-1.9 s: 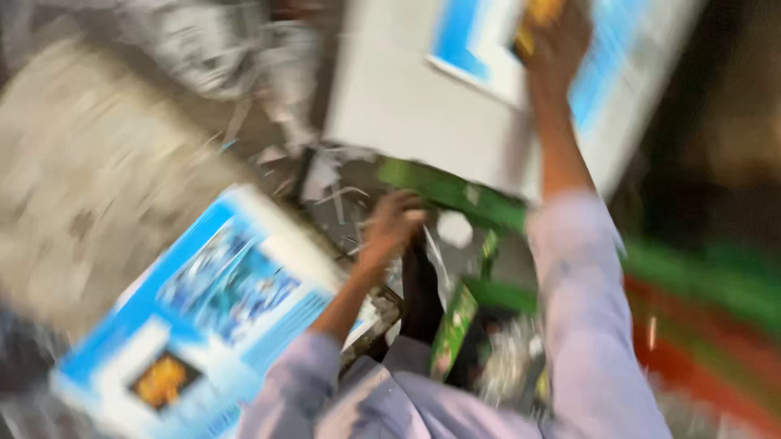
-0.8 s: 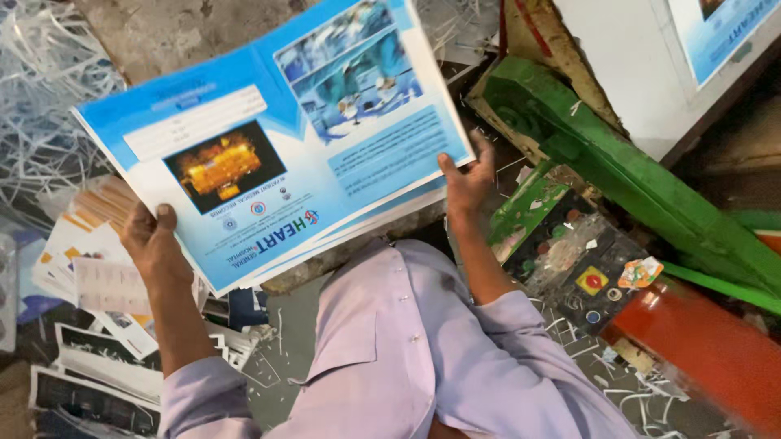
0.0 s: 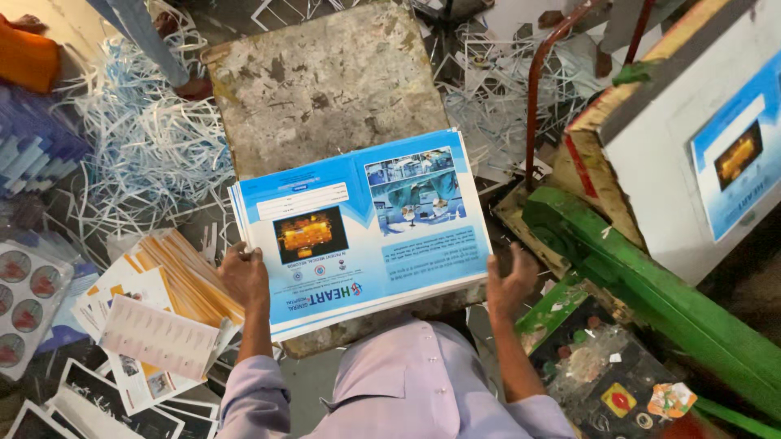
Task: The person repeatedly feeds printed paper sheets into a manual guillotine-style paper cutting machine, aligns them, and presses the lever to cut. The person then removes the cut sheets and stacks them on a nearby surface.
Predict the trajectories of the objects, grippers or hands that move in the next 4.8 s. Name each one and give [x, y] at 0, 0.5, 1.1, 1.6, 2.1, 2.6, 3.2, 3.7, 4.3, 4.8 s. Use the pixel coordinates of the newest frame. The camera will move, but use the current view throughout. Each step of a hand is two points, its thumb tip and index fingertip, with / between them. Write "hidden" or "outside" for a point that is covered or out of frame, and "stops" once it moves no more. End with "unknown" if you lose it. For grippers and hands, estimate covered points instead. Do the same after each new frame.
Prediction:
blue printed hospital folder sheet: [744, 152] hidden hidden hidden hidden [537, 189] [353, 232] [356, 223] [386, 226] [392, 236]
left hand: [255, 251]/[244, 245] [287, 205]/[278, 191] [411, 174]/[406, 148] [501, 211]/[506, 197] [542, 214]/[527, 200] [465, 199]/[465, 187] [250, 256]/[247, 250] [247, 249]/[241, 249] [259, 221]/[255, 212] [443, 207]/[446, 198]
right hand: [498, 254]/[523, 241] [724, 172]/[746, 149] [593, 334]/[685, 341] outside unknown

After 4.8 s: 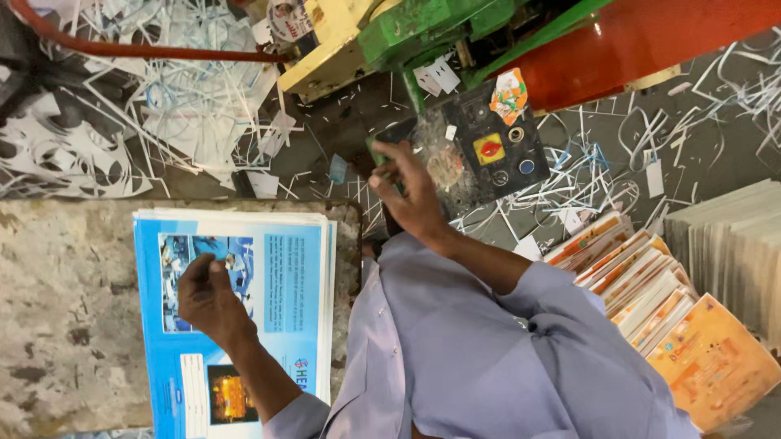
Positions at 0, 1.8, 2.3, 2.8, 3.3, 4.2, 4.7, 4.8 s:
blue printed hospital folder sheet: hidden [203, 290] [235, 322] [242, 314] [232, 326] stops
left hand: [219, 263]/[209, 257] [163, 424]/[158, 427] [221, 427]/[221, 426] [207, 422]/[202, 430] [163, 424]/[149, 432] [194, 290]/[183, 283] [247, 198]/[242, 188] [256, 173]/[252, 164]
right hand: [374, 180]/[377, 146] [298, 139]/[286, 108] [328, 214]/[318, 189] outside [350, 268]/[320, 242] [338, 251]/[332, 240] outside outside

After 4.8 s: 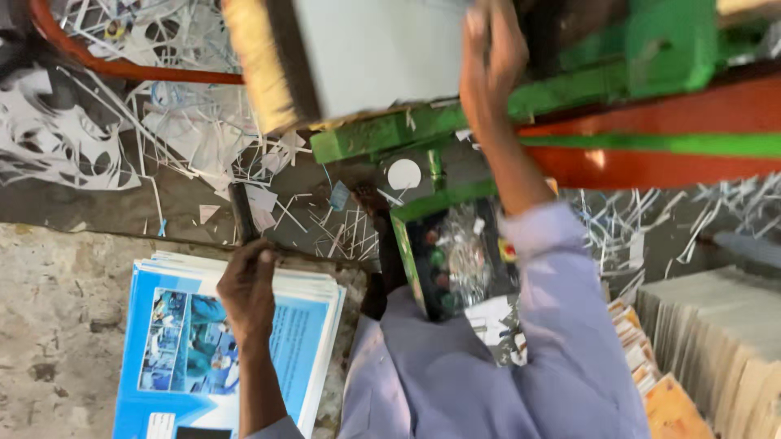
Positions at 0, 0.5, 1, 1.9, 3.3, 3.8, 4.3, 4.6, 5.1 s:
blue printed hospital folder sheet: hidden [242, 74] [175, 422] [215, 380] [206, 396] [206, 396] [206, 396] [206, 396] hidden
blue printed hospital folder sheet: hidden hidden [337, 57] [337, 57] hidden hidden [296, 64] [206, 254] [211, 412]
left hand: [268, 254]/[265, 242] [272, 160]/[263, 151] outside outside [268, 274]/[264, 261] [285, 248]/[280, 236] [299, 170]/[288, 158] [193, 333]/[162, 334] outside
right hand: [497, 57]/[492, 28] [284, 126]/[284, 79] [348, 264]/[345, 230] [308, 272]/[305, 249] [630, 134]/[619, 116] unknown

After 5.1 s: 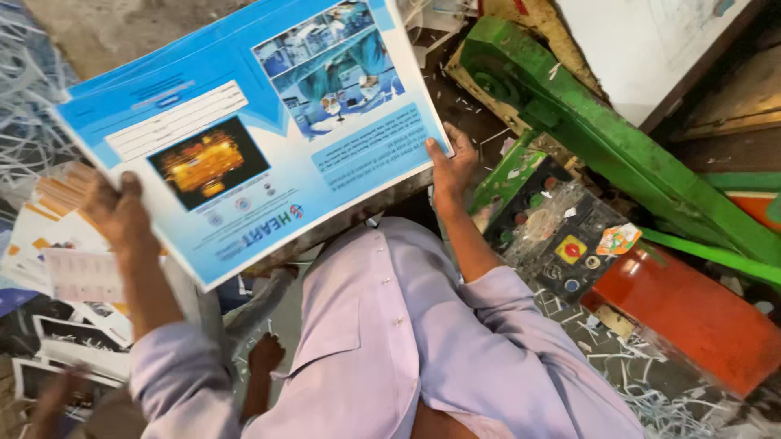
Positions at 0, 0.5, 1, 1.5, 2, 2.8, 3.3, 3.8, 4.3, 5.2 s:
blue printed hospital folder sheet: [254, 134] [275, 126] [274, 129] [274, 129] [274, 129] [274, 129] [274, 129] [274, 129] hidden hidden
blue printed hospital folder sheet: hidden outside outside hidden hidden hidden hidden [343, 84] [256, 140] [285, 117]
left hand: [135, 168]/[129, 162] [145, 163]/[125, 159] [188, 93]/[147, 65] [382, 104]/[385, 86] [436, 98]/[441, 89] [460, 99]/[462, 90] [519, 41]/[508, 32] [268, 119]/[251, 105] [157, 191]/[158, 185] [117, 180]/[103, 173]
right hand: [432, 140]/[451, 121] [425, 129]/[440, 109] [528, 124]/[608, 110] [517, 190]/[576, 167] [661, 216]/[696, 207] [740, 128]/[736, 122] unknown

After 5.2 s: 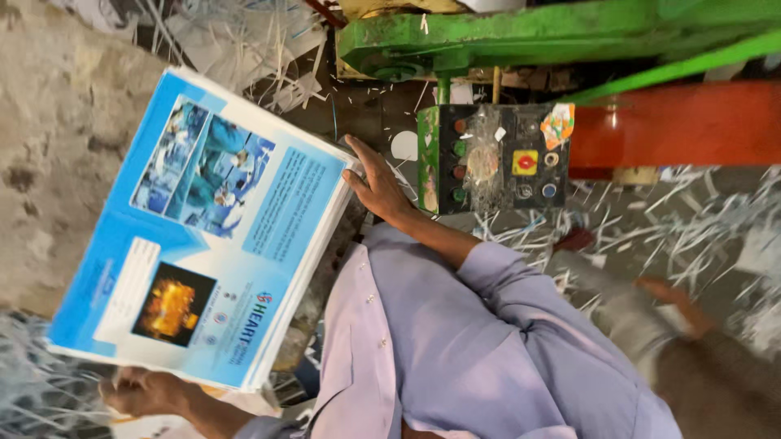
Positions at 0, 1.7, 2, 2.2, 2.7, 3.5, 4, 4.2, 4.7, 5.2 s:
blue printed hospital folder sheet: [205, 232] [194, 253] [194, 253] [194, 253] hidden hidden hidden hidden hidden hidden
blue printed hospital folder sheet: hidden hidden hidden outside [197, 231] [216, 243] [208, 241] [206, 241] [212, 238] [212, 238]
left hand: [121, 374]/[107, 376] [336, 92]/[330, 85] [349, 46]/[337, 39] [297, 28]/[275, 26] [135, 356]/[115, 350] [162, 351]/[155, 352] [153, 352]/[139, 352] [145, 355]/[131, 357] [149, 351]/[137, 352] [152, 354]/[137, 357]

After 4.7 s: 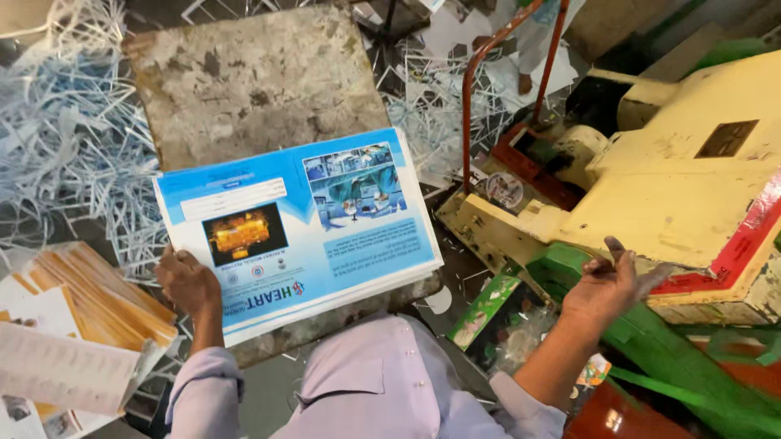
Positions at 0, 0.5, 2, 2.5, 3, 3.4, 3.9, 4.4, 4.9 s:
right hand: [631, 251]/[673, 263] [596, 257]/[621, 256] [553, 240]/[588, 238] [548, 237]/[583, 234] [540, 231]/[588, 224] [460, 230]/[491, 191] [465, 245]/[504, 212] [425, 254]/[447, 209] [484, 236]/[542, 221]

